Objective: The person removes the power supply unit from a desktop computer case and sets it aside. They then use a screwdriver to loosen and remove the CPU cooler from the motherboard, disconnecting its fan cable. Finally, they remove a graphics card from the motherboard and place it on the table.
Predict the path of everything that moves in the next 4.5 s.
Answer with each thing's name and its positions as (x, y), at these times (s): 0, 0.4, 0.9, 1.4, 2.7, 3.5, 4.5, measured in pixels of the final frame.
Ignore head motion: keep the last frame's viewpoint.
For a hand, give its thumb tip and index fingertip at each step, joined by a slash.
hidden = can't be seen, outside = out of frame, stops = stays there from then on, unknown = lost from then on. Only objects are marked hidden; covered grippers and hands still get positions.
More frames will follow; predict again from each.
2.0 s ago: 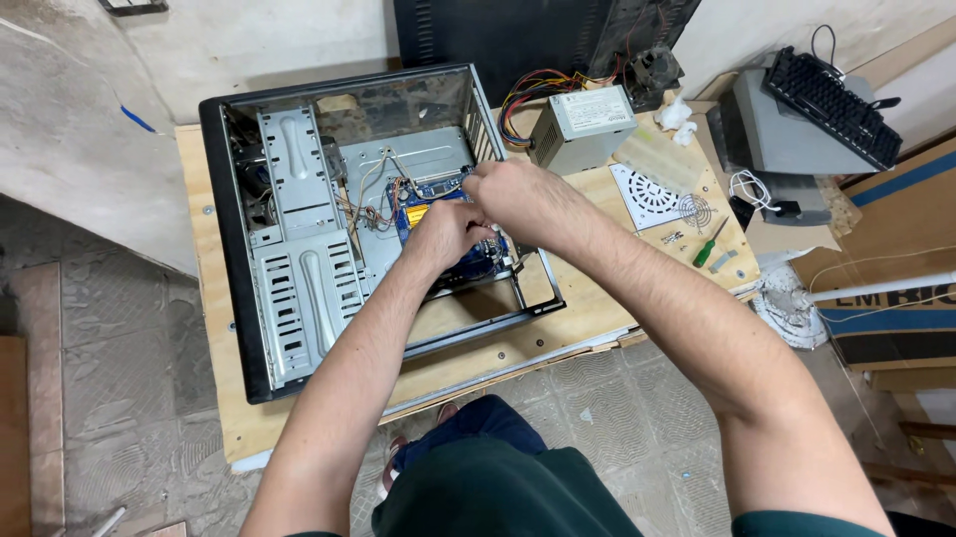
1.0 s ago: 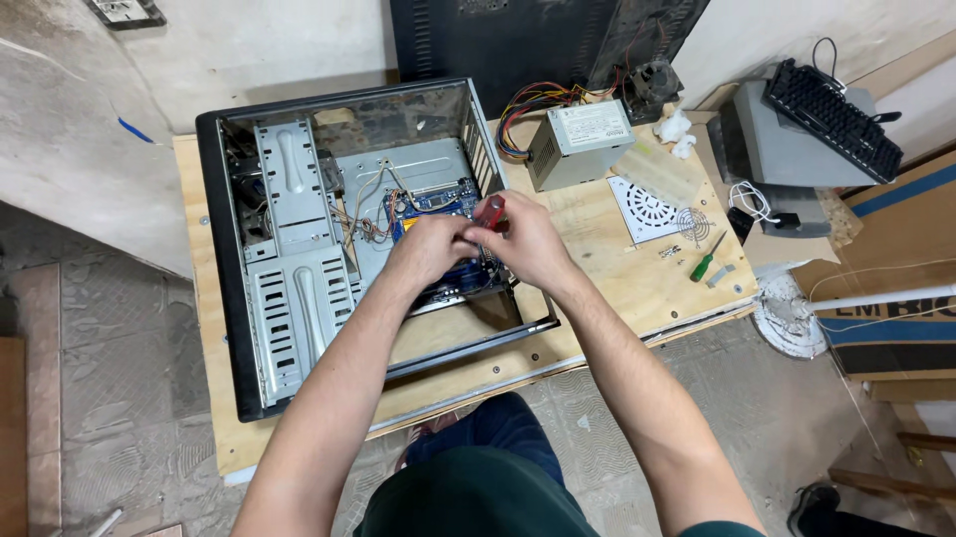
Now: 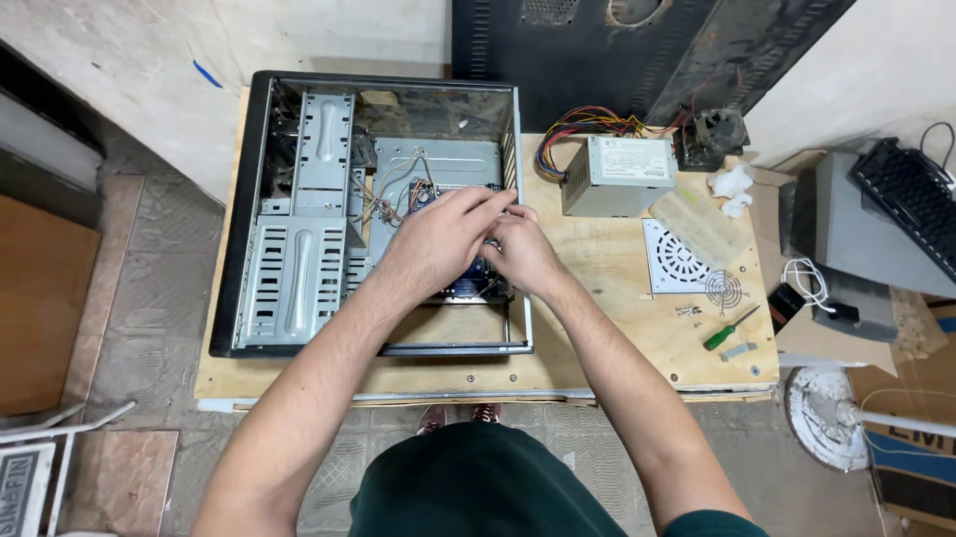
red-handled screwdriver: hidden hidden (481, 211) hidden (497, 200) hidden hidden
left hand: (491, 225)/(509, 197) (501, 223)/(478, 206) (503, 224)/(463, 209) (500, 224)/(477, 207) (507, 215)/(483, 196) (490, 160)/(495, 143) (483, 166)/(508, 152)
right hand: (477, 247)/(477, 245) (473, 250)/(472, 247) (471, 254)/(470, 247) (480, 254)/(479, 246) (481, 248)/(481, 244) (470, 210)/(479, 212) (472, 210)/(482, 216)

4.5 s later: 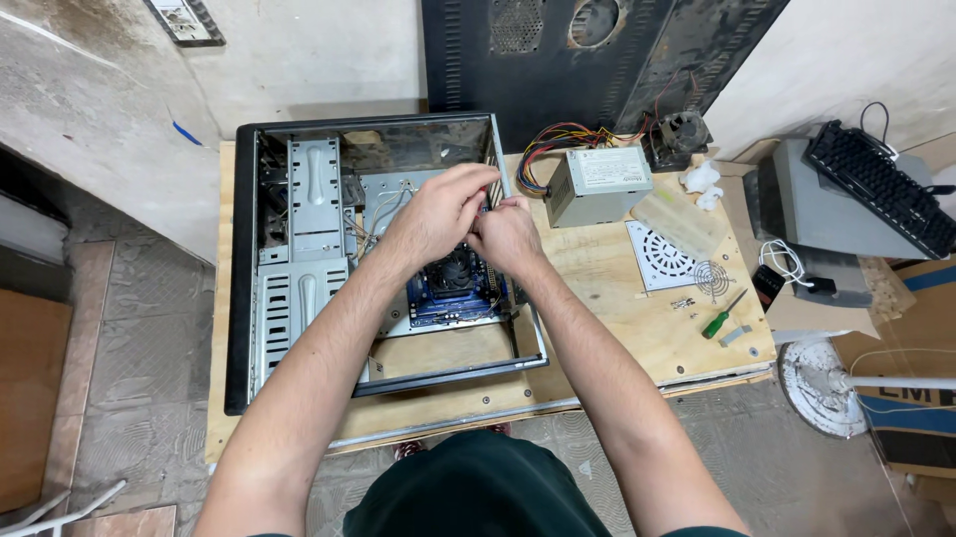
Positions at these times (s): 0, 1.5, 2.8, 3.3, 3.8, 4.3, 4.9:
left hand: (481, 192)/(502, 176) (497, 200)/(499, 191) (501, 206)/(479, 189) (500, 199)/(473, 184) (499, 194)/(477, 185) (501, 208)/(491, 166) (486, 201)/(493, 184)

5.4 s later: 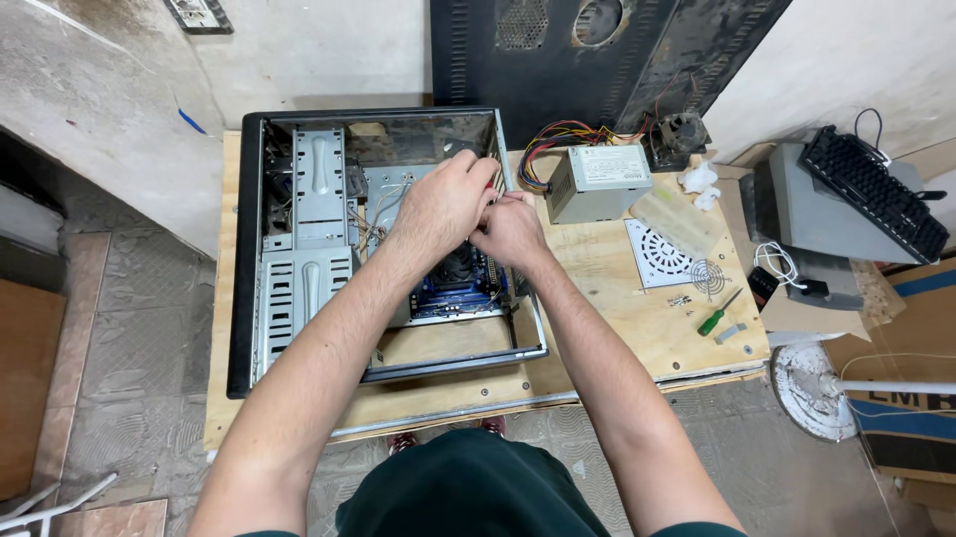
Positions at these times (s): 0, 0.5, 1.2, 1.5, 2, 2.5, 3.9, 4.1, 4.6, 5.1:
red-handled screwdriver: (491, 185) (491, 184) (482, 186) (469, 185) (457, 188) (450, 187) stops
left hand: (492, 192)/(491, 171) (495, 193)/(488, 171) (485, 192)/(480, 173) (474, 194)/(469, 176) (463, 194)/(457, 174) (459, 189)/(452, 168) (444, 181)/(442, 152) (443, 182)/(442, 154) (444, 191)/(448, 166) (445, 189)/(440, 167)
right hand: (471, 231)/(480, 235) (469, 230)/(478, 231) (471, 236)/(477, 233) (480, 237)/(483, 238) (471, 242)/(483, 240) (474, 241)/(482, 241) (430, 220)/(429, 223) (428, 222)/(426, 224) (422, 228)/(425, 222) (432, 228)/(433, 224)

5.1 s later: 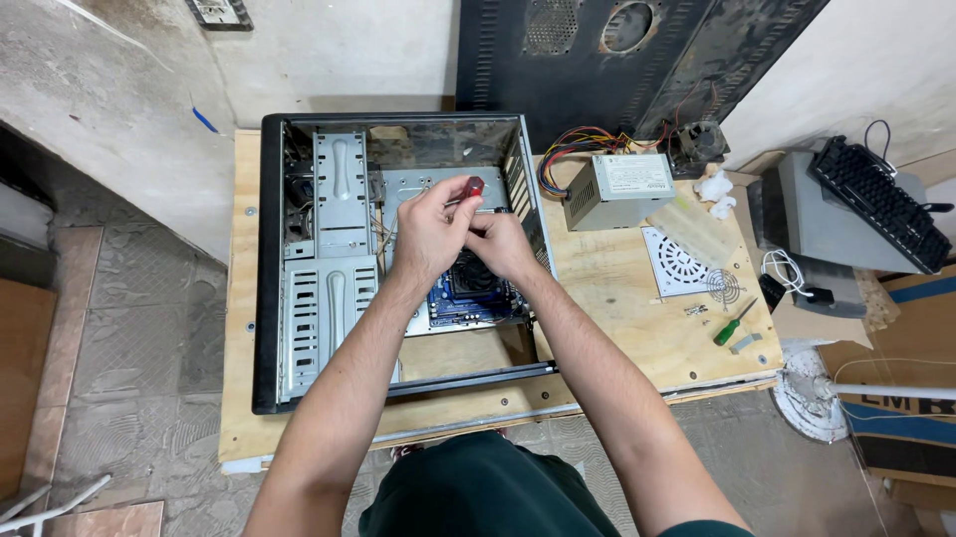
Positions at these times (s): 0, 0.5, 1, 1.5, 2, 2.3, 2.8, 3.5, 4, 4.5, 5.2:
left hand: (475, 198)/(471, 175) (478, 203)/(485, 179) (483, 204)/(478, 170) (494, 211)/(480, 172) (488, 210)/(471, 169) (486, 204)/(467, 183) (488, 208)/(460, 181) (486, 205)/(463, 182) (481, 202)/(476, 163) (472, 194)/(481, 166) (484, 203)/(477, 164)

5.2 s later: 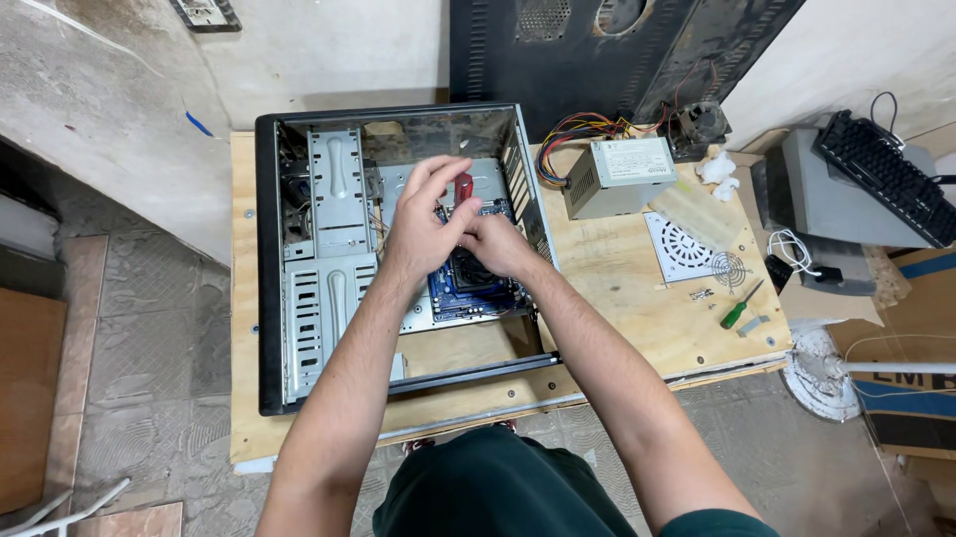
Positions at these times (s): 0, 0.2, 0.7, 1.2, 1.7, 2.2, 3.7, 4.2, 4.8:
red-handled screwdriver: (463, 192) (458, 196) (458, 195) (458, 194) (454, 188) (434, 177) (488, 207) (501, 216) (493, 215)
left hand: (479, 197)/(470, 159) (478, 200)/(469, 160) (482, 205)/(470, 163) (474, 201)/(469, 169) (473, 194)/(465, 160) (450, 180)/(436, 149) (505, 215)/(500, 181) (519, 225)/(517, 192) (514, 224)/(505, 195)
right hand: (455, 239)/(452, 238) (453, 240)/(447, 239) (456, 239)/(450, 239) (456, 241)/(453, 239) (452, 239)/(448, 236) (482, 292)/(470, 245) (492, 258)/(495, 254) (489, 250)/(503, 245) (488, 258)/(494, 246)

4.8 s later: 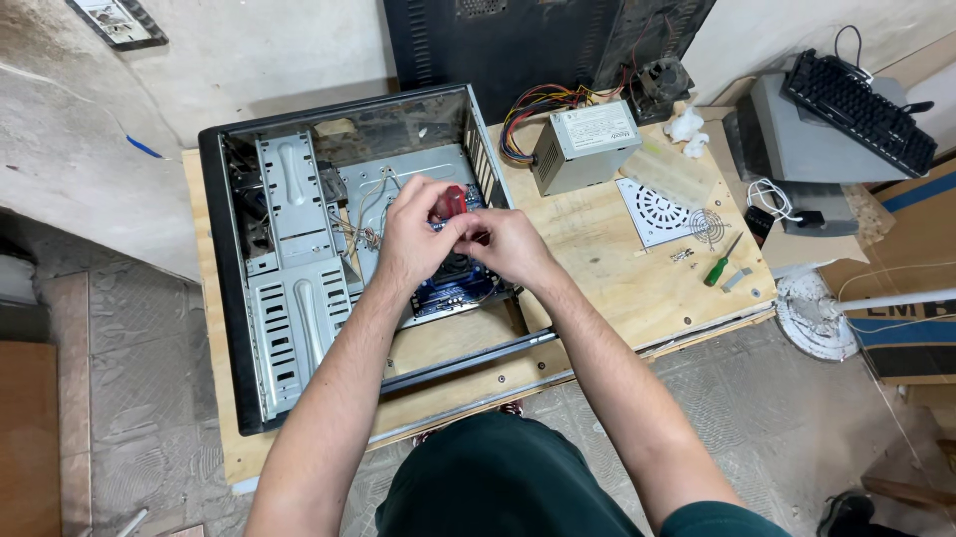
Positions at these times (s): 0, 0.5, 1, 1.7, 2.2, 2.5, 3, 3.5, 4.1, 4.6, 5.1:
red-handled screwdriver: (454, 206) (453, 204) (458, 207) (397, 168) (390, 167) (377, 164) (386, 163) (421, 219) (400, 212) (407, 241) (404, 250)
black CPU cooler fan: (451, 263) (451, 263) (451, 263) (446, 257) (444, 255) (441, 251) (458, 239) (472, 250) stops
left hand: (474, 212)/(462, 184) (472, 214)/(459, 182) (467, 219)/(462, 195) (418, 178)/(396, 163) (410, 174)/(389, 160) (399, 168)/(379, 153) (396, 163)/(386, 147) (435, 234)/(422, 225) (414, 245)/(405, 244) (431, 291)/(429, 283) (439, 297)/(442, 303)
right hand: (457, 250)/(461, 237) (458, 247)/(464, 239) (462, 244)/(465, 242) (460, 286)/(443, 232) (459, 277)/(439, 232) (456, 275)/(436, 227) (477, 266)/(451, 212) (488, 279)/(469, 226) stops

